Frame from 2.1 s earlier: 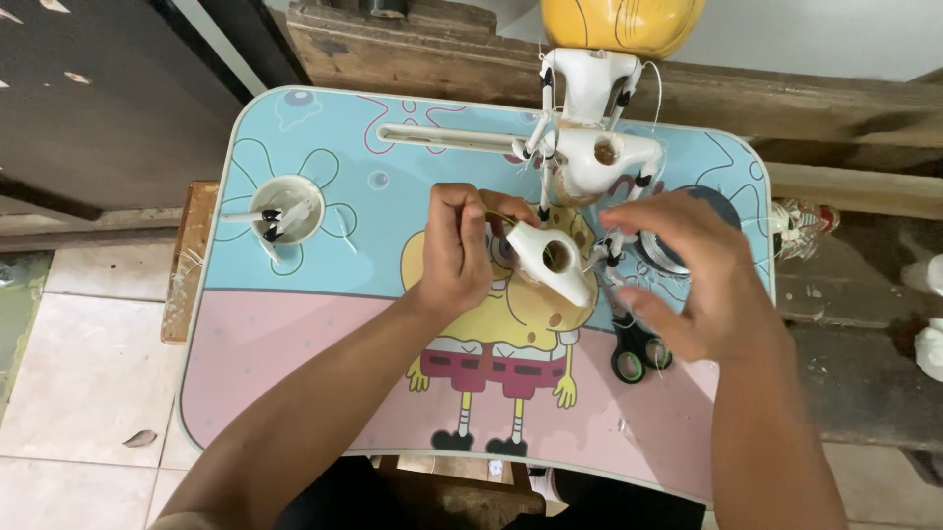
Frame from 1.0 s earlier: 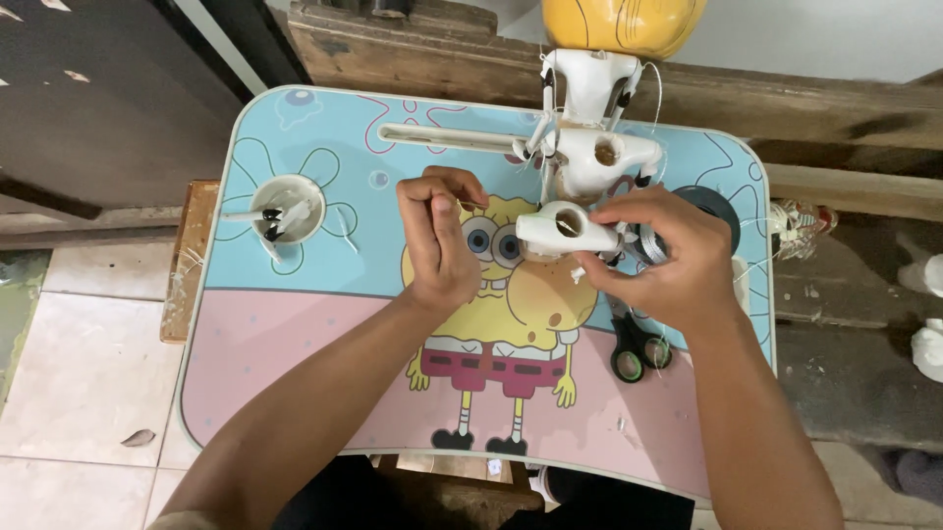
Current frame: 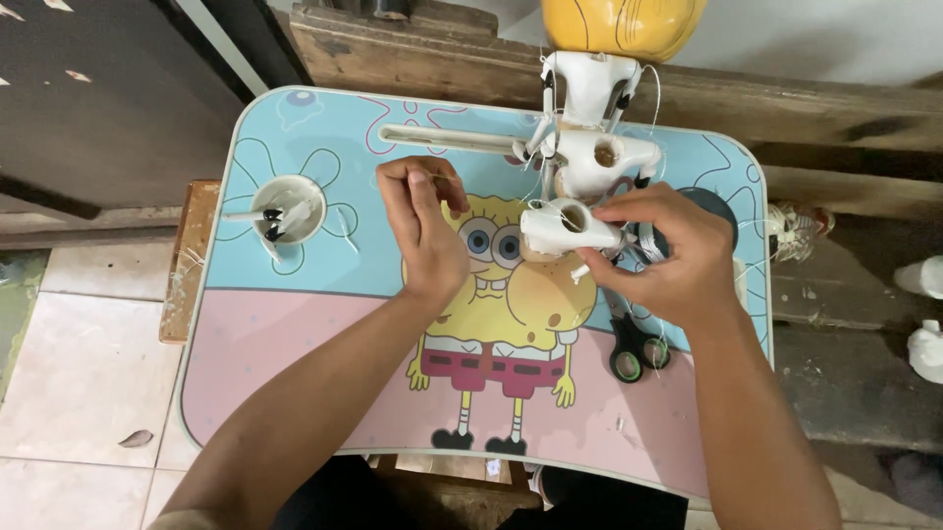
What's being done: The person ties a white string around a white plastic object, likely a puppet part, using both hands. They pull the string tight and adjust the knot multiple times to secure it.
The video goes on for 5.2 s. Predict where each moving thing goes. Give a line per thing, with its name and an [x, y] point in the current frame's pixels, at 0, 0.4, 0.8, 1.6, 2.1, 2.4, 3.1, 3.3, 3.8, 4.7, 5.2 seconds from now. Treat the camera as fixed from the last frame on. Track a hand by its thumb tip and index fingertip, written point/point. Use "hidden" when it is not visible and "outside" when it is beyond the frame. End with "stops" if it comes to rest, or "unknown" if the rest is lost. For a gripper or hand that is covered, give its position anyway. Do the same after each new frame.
white plastic puppet torso piece: [569, 227] [571, 228] [573, 221] [555, 233] [552, 238] [549, 233] [548, 228] [547, 226] [553, 220] [560, 216] [562, 219]
white string: hidden hidden hidden [587, 237] [561, 230] [562, 228] [542, 226] [534, 235] [542, 233] [548, 242] [556, 244]
left hand: [409, 176]/[431, 178] [457, 176]/[476, 193] [502, 198]/[501, 210] [509, 219]/[504, 229] [545, 243]/[556, 209] [513, 234]/[526, 202] [525, 226]/[530, 222] [533, 232]/[535, 230] [540, 237]/[533, 236] [547, 244]/[546, 236] [558, 258]/[556, 250]
right hand: [585, 237]/[600, 216] [586, 238]/[608, 211] [590, 232]/[604, 201] [580, 230]/[588, 226] [574, 231]/[585, 216] [572, 233]/[582, 221] [559, 242]/[559, 218] [556, 243]/[558, 219] [552, 239]/[550, 235] [554, 244]/[553, 246] [560, 247]/[562, 250]

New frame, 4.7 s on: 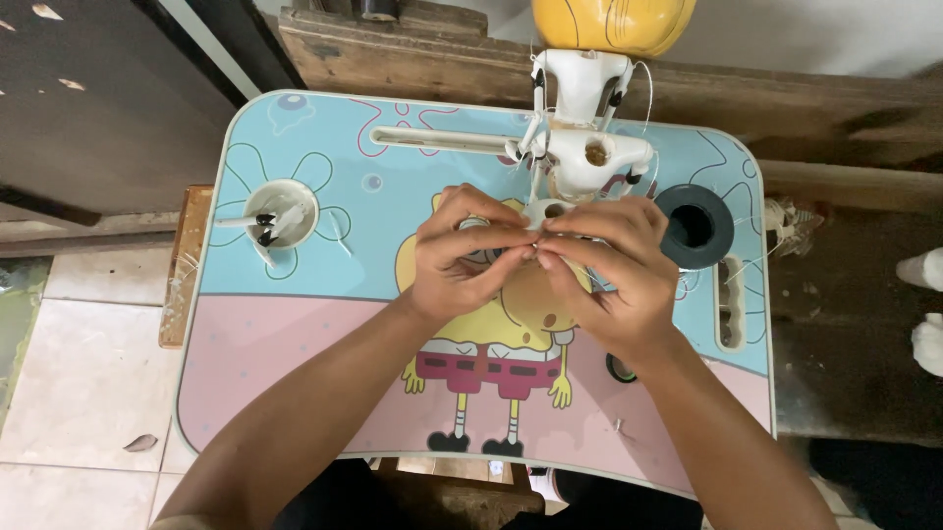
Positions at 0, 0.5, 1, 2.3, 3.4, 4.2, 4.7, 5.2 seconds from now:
white string: [536, 244] [544, 246] [532, 256] [535, 243] [537, 235] [564, 228] [583, 217] [585, 213]
left hand: [535, 246]/[534, 238] [547, 260]/[544, 252] [544, 261]/[542, 247] [533, 241]/[535, 235] [542, 254]/[539, 246] [535, 247]/[538, 216] [520, 233]/[522, 220] [531, 231]/[503, 219]
right hand: [543, 246]/[541, 248] [548, 249]/[551, 252] [550, 250]/[546, 251] [544, 247]/[546, 244] [548, 240]/[550, 235] [583, 224]/[582, 223] [610, 214]/[608, 208] [632, 208]/[630, 204]

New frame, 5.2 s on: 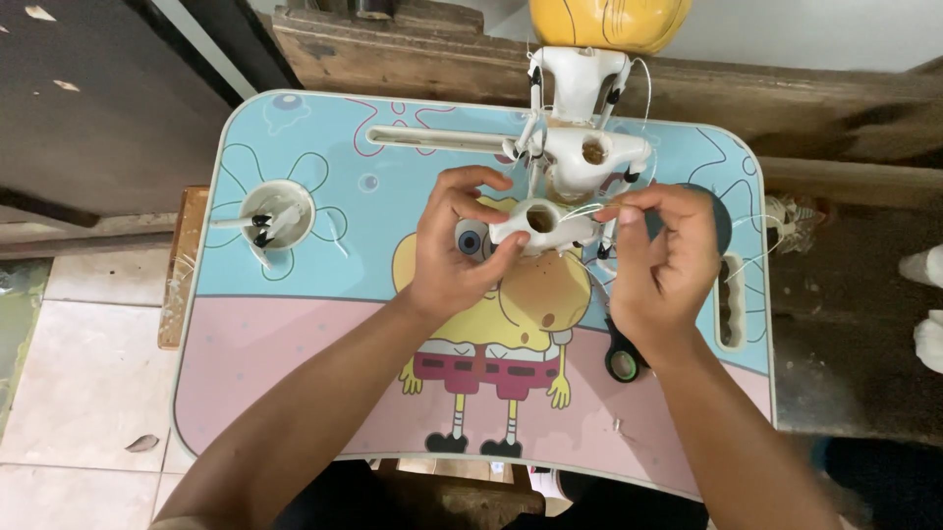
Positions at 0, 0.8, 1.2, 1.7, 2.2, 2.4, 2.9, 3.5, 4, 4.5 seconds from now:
white string: [582, 212] [523, 203] [527, 201] [524, 197] [521, 195] [521, 194] [517, 194] [599, 236] [606, 226] [592, 227]
left hand: [528, 231]/[499, 219] [525, 232]/[496, 224] [528, 232]/[502, 220] [523, 226]/[501, 211] [518, 224]/[497, 209] [516, 223]/[498, 207] [511, 218]/[511, 196] [516, 215]/[513, 196] [523, 224]/[526, 210] [503, 219]/[511, 214]
right hand: [629, 207]/[628, 202] [823, 181]/[837, 188] [627, 260]/[627, 257] [600, 270]/[591, 279] [599, 249]/[609, 226] [603, 240]/[609, 229] [597, 243]/[604, 235] [611, 245]/[620, 242] [613, 236]/[624, 229] [603, 235]/[610, 222]

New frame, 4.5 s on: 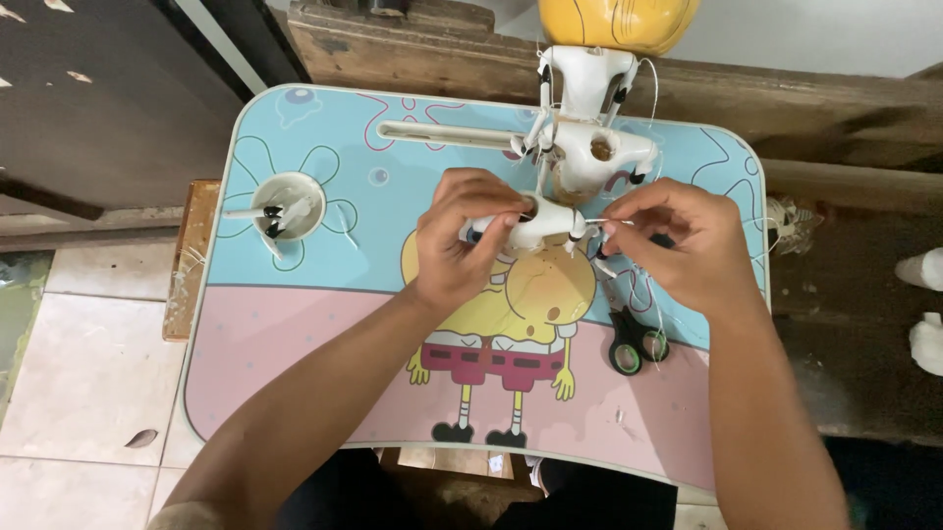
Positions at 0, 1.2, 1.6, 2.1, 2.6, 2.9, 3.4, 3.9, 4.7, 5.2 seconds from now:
white plastic puppet torso piece: [536, 224] [524, 233] [527, 234] [526, 235] [526, 238] [525, 238] [526, 236] [525, 239] [535, 251] [543, 244]
white string: [601, 221] [588, 230] [588, 233] [590, 236] [594, 242] [594, 242] [593, 239] [592, 240] [578, 242] [547, 214]
left hand: [516, 211]/[523, 206] [489, 201]/[494, 200] [493, 201]/[497, 203] [497, 204]/[505, 206] [497, 205]/[506, 204] [496, 206]/[505, 205] [496, 204]/[505, 202] [497, 204]/[506, 207] [507, 228]/[511, 223] [544, 196]/[550, 195]
right hand: [610, 230]/[618, 217] [641, 243]/[654, 187] [623, 213]/[633, 197] [641, 183]/[647, 172] [644, 183]/[648, 159] [629, 192]/[644, 151] [628, 194]/[651, 145] [636, 200]/[664, 129] [541, 273]/[562, 226] [564, 244]/[578, 223]

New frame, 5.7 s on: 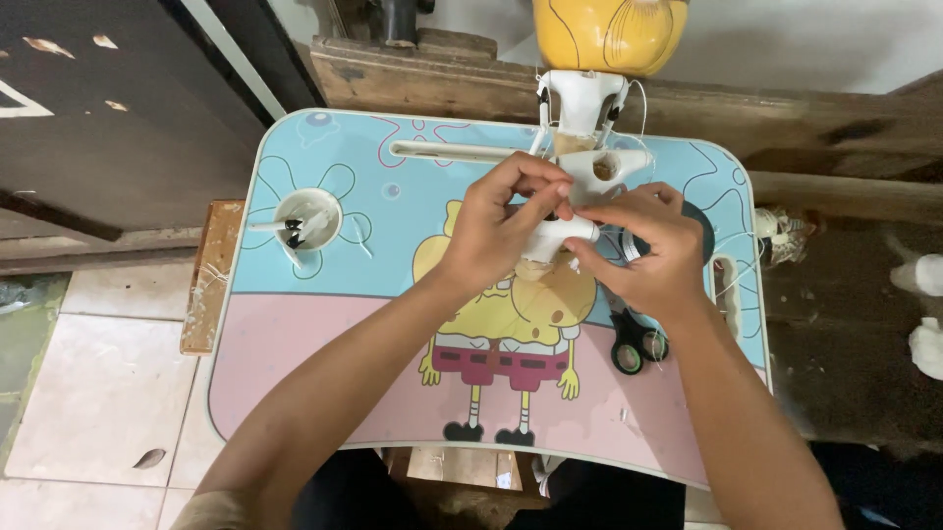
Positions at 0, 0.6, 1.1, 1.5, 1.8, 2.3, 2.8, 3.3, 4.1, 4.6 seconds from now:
white plastic puppet torso piece: [553, 237] [556, 234] [560, 227] [561, 227] [560, 225] [561, 229] [564, 218] [561, 223] [562, 231] [566, 235]
white string: [567, 203] [561, 198] [555, 178] [545, 192] [536, 199] [573, 196] [543, 203] [542, 202] [592, 183] [595, 180]
left hand: [568, 186]/[572, 180] [572, 173]/[557, 150] [562, 171]/[570, 144] [538, 209]/[527, 165] [517, 203]/[520, 201] [580, 195]/[582, 197] [581, 247]/[591, 169] [525, 213]/[528, 207] [584, 202]/[597, 179] [589, 197]/[578, 172]

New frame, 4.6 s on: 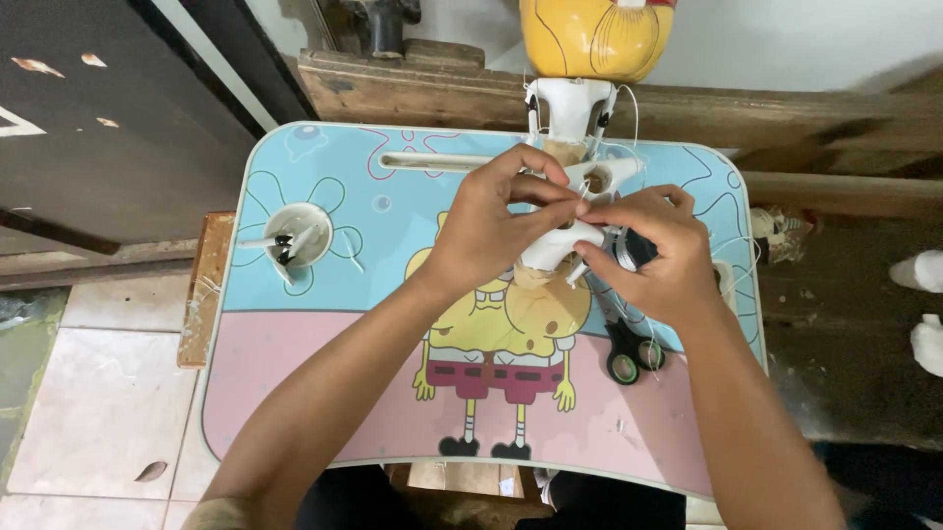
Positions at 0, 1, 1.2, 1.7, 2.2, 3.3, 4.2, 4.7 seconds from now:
white plastic puppet torso piece: [557, 246] [575, 253] [576, 250] [583, 247] [572, 253] [573, 271] [546, 277] [550, 274]
white string: [584, 191] [600, 217] [604, 212] [604, 212] [591, 224] [591, 239] [566, 252] [569, 250]
left hand: [578, 209]/[567, 183] [594, 226]/[581, 207] [587, 224]/[582, 206] [577, 230]/[587, 224] [568, 241]/[579, 225] [572, 261]/[581, 254] [561, 245]/[565, 242] [564, 251]/[570, 247]
right hand: [574, 242]/[584, 218] [603, 211]/[606, 208] [613, 208]/[614, 202] [605, 217]/[612, 206] [589, 233]/[600, 219] [599, 250]/[607, 232] [573, 259]/[564, 265] [584, 251]/[582, 248]

